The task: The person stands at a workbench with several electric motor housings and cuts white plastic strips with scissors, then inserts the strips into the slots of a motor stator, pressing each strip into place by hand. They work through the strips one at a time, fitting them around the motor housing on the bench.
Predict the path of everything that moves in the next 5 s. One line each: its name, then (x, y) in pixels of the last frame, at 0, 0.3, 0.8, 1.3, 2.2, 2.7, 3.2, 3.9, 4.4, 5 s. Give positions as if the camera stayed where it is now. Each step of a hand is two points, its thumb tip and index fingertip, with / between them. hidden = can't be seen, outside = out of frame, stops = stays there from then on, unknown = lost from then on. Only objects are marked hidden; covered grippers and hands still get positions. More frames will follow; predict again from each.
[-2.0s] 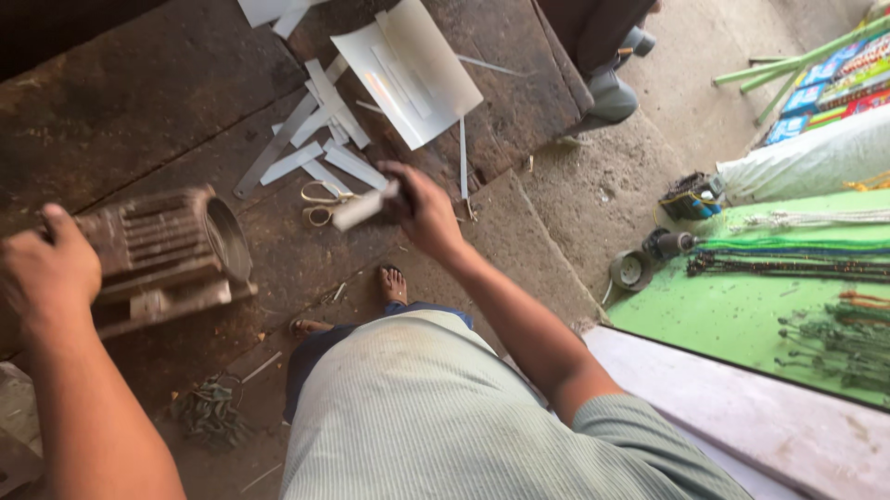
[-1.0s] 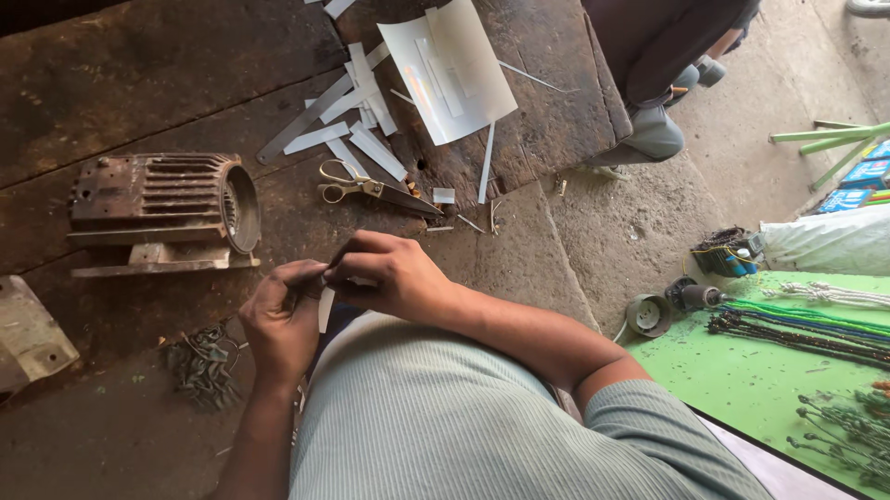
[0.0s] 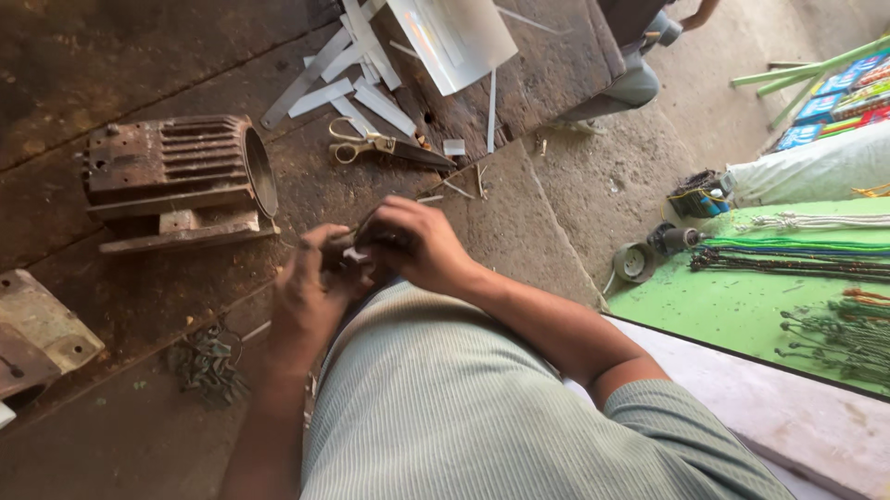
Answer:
brass-handled scissors: (381, 144) (381, 144) (381, 144) (381, 144) (368, 143) (383, 173) (381, 168) (413, 154) (370, 156) (367, 154)
white plastic strip: (353, 254) (343, 246) (337, 253) (359, 244) (318, 188) (329, 180) (328, 178) (369, 182) (316, 171) (316, 173)
left hand: (357, 265)/(339, 236) (332, 267)/(316, 237) (332, 244)/(325, 237) (351, 224)/(346, 221) (361, 179)/(362, 179) (369, 202)/(361, 178) (370, 198)/(365, 181) (361, 175)/(347, 169) (364, 182)/(359, 174) (361, 189)/(362, 172)
right hand: (373, 252)/(364, 235) (366, 239)/(361, 221) (351, 255)/(346, 243) (372, 223)/(368, 215) (365, 142)/(360, 114) (385, 168)/(372, 158) (378, 164)/(368, 150) (375, 171)/(375, 160) (364, 161)/(371, 143) (370, 150)/(368, 138)

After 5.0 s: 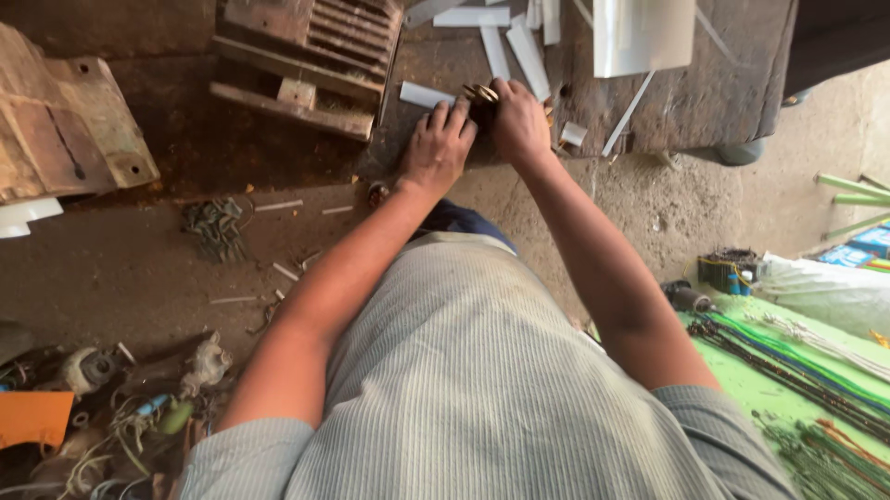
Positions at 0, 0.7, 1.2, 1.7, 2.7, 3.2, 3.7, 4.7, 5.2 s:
rusty ribbed motor housing: (309, 62) (309, 62) (309, 62) (309, 62) (309, 62) (325, 76) (366, 64) (416, 27) (344, 51)
brass-handled scissors: (484, 100) (524, 103) stops
white plastic strip: (428, 96) (441, 127) (403, 77) (403, 77) (404, 76) hidden hidden hidden hidden
left hand: (463, 133)/(473, 117) (424, 120)/(420, 108) (408, 189)/(393, 174) (400, 189)/(386, 176) (347, 171)/(334, 161) (263, 101)/(217, 63) (306, 158)/(290, 132) (301, 64)/(309, 73) (231, 15)/outside
right hand: (490, 97)/(495, 84) (447, 138)/(444, 110) (393, 80)/(392, 55) (393, 80)/(391, 58) (403, 87)/(409, 64) (391, 82)/(393, 62) (447, 34)/(437, 34) outside/(447, 18) (447, 31)/(455, 19)

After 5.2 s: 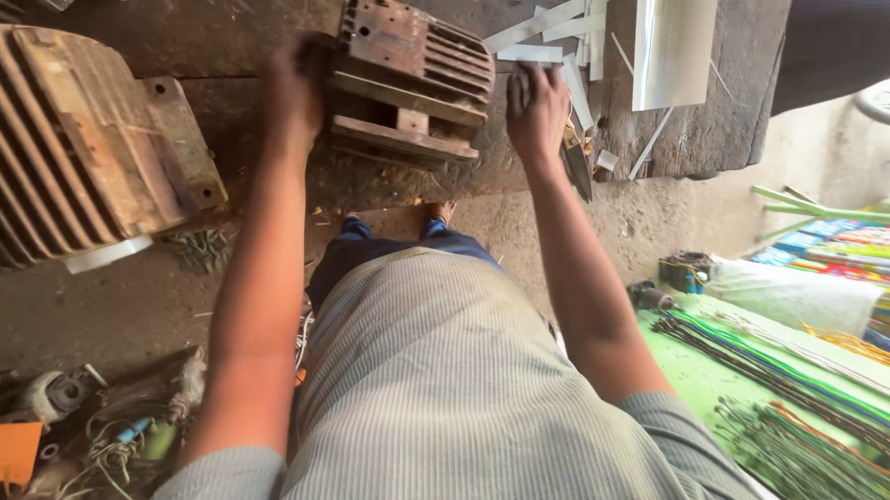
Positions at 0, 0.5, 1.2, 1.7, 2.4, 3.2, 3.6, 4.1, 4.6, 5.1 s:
brass-handled scissors: (576, 156) (576, 156) (576, 156) (576, 156) (576, 156) (576, 156) (576, 156) (561, 122) (529, 153) (560, 156)
white plastic strip: (530, 54) (491, 151) (614, 210) (621, 213) (545, 202) (542, 225) (545, 216) (479, 126) (484, 133) (527, 140)
left hand: (319, 46)/(315, 23) (447, 195)/(448, 186) (588, 204)/(602, 192) (621, 199)/(623, 189) (550, 205)/(542, 184) (554, 209)/(561, 196) (561, 202)/(557, 195) (517, 149)/(516, 139) (512, 165)/(516, 151) (540, 173)/(554, 170)
right hand: (515, 70)/(519, 59) (495, 197)/(493, 175) (614, 220)/(620, 205) (630, 206)/(638, 190) (585, 215)/(589, 187) (563, 210)/(573, 200) (563, 210)/(568, 202) (553, 128)/(568, 106) (533, 140)/(535, 127) (536, 142)/(530, 155)

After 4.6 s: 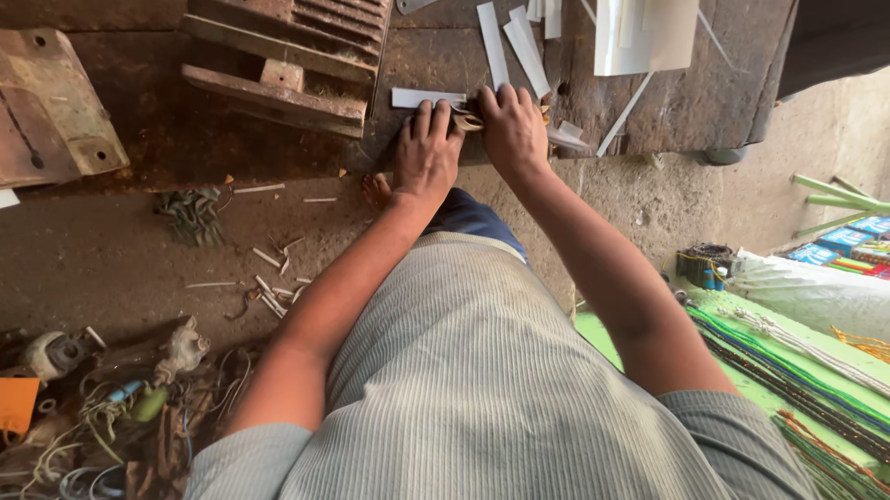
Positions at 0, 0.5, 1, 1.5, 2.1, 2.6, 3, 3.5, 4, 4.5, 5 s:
rusty ribbed motor housing: (289, 58) (289, 58) (289, 58) (289, 58) (289, 58) (289, 58) (289, 58) (289, 58) (289, 58) (289, 58) (310, 53)
brass-handled scissors: (480, 122) (504, 126) (520, 113) (479, 101) (509, 71) (518, 82) stops
white plastic strip: (427, 99) (461, 106) (414, 71) (422, 92) (427, 110) (432, 127) (389, 55) (388, 54) (387, 53) (386, 52) hidden
left hand: (457, 136)/(463, 120) (470, 143)/(484, 140) (481, 92)/(476, 89) (448, 139)/(459, 107) (465, 91)/(473, 80) (417, 126)/(415, 119) (405, 162)/(392, 155) (400, 164)/(391, 163) (373, 162)/(364, 160) (303, 139)/(296, 131) (244, 72)/(182, 35)
right hand: (481, 107)/(483, 92) (471, 108)/(470, 123) (492, 104)/(503, 96) (474, 105)/(481, 94) (503, 79)/(522, 48) (441, 138)/(439, 112) (385, 60)/(384, 38) (371, 55)/(376, 27) (380, 70)/(384, 43) (388, 64)/(386, 48) (379, 62)/(377, 43)

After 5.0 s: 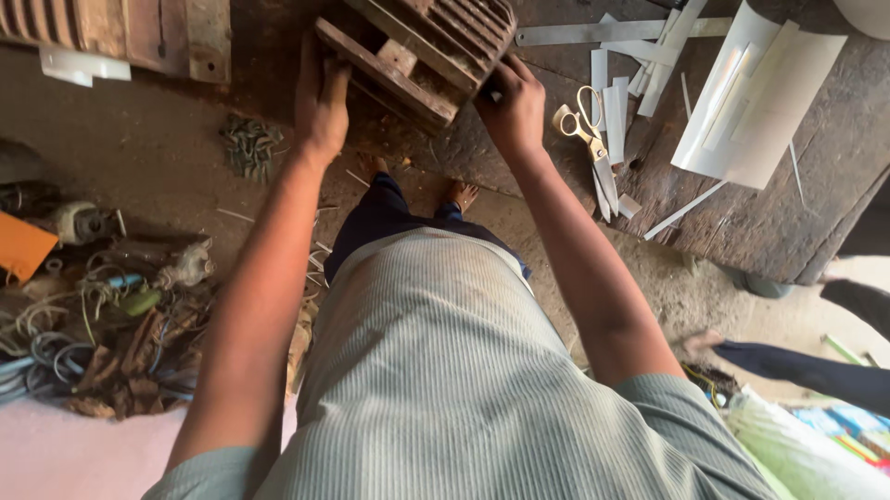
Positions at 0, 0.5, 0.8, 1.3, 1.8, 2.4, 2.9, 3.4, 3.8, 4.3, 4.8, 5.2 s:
rusty ribbed motor housing: (417, 53) (480, 49) (488, 40) (494, 47) (477, 53) (403, 41) (384, 38) (385, 18) (385, 18) (385, 18) (385, 18) hidden
white plastic strip: hidden hidden hidden hidden hidden (663, 24) (670, 13) (669, 33) (567, 182) (617, 315) (698, 455) outside
left hand: (354, 48)/outside (361, 68)/(366, 52) (374, 60)/(381, 44) (394, 56)/(403, 45) (398, 49)/(395, 35) (329, 33)/(347, 12) outside (279, 82)/(296, 64) (544, 192)/(565, 157) (601, 290)/(614, 285) (685, 425)/(696, 428) (779, 483)/(783, 477)
right hand: (474, 82)/(478, 65) (561, 24)/(546, 40) outside/(524, 4) (535, 6)/(523, 9) (537, 50)/(521, 59) (627, 49)/(641, 40) (624, 40)/(652, 14) (641, 63)/(660, 52) (569, 186)/(579, 167) (598, 311)/(615, 304) (683, 433)/(696, 444) (775, 492)/outside

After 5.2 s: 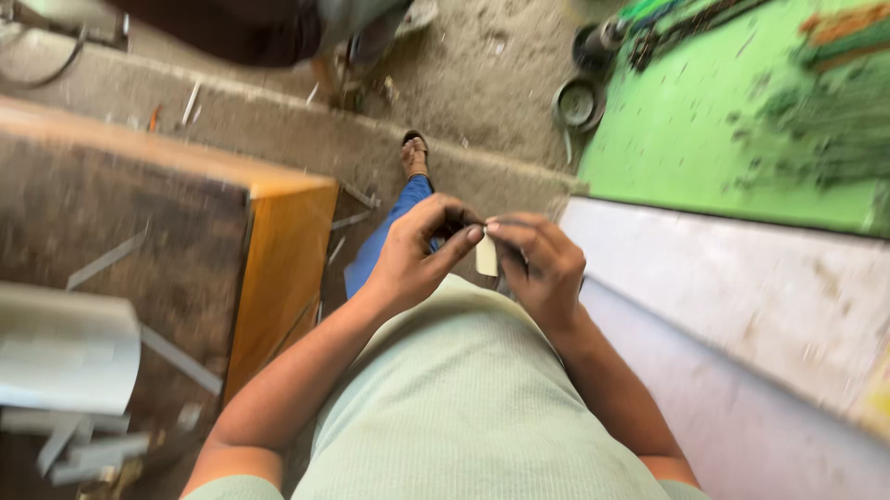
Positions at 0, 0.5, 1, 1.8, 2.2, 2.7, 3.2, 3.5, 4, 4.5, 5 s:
white plastic strip: (487, 253) outside outside outside outside outside outside outside outside outside outside
left hand: (475, 236)/(470, 225) outside outside outside outside outside outside outside outside outside outside
right hand: (493, 234)/(497, 224) outside outside outside outside outside outside outside outside outside outside

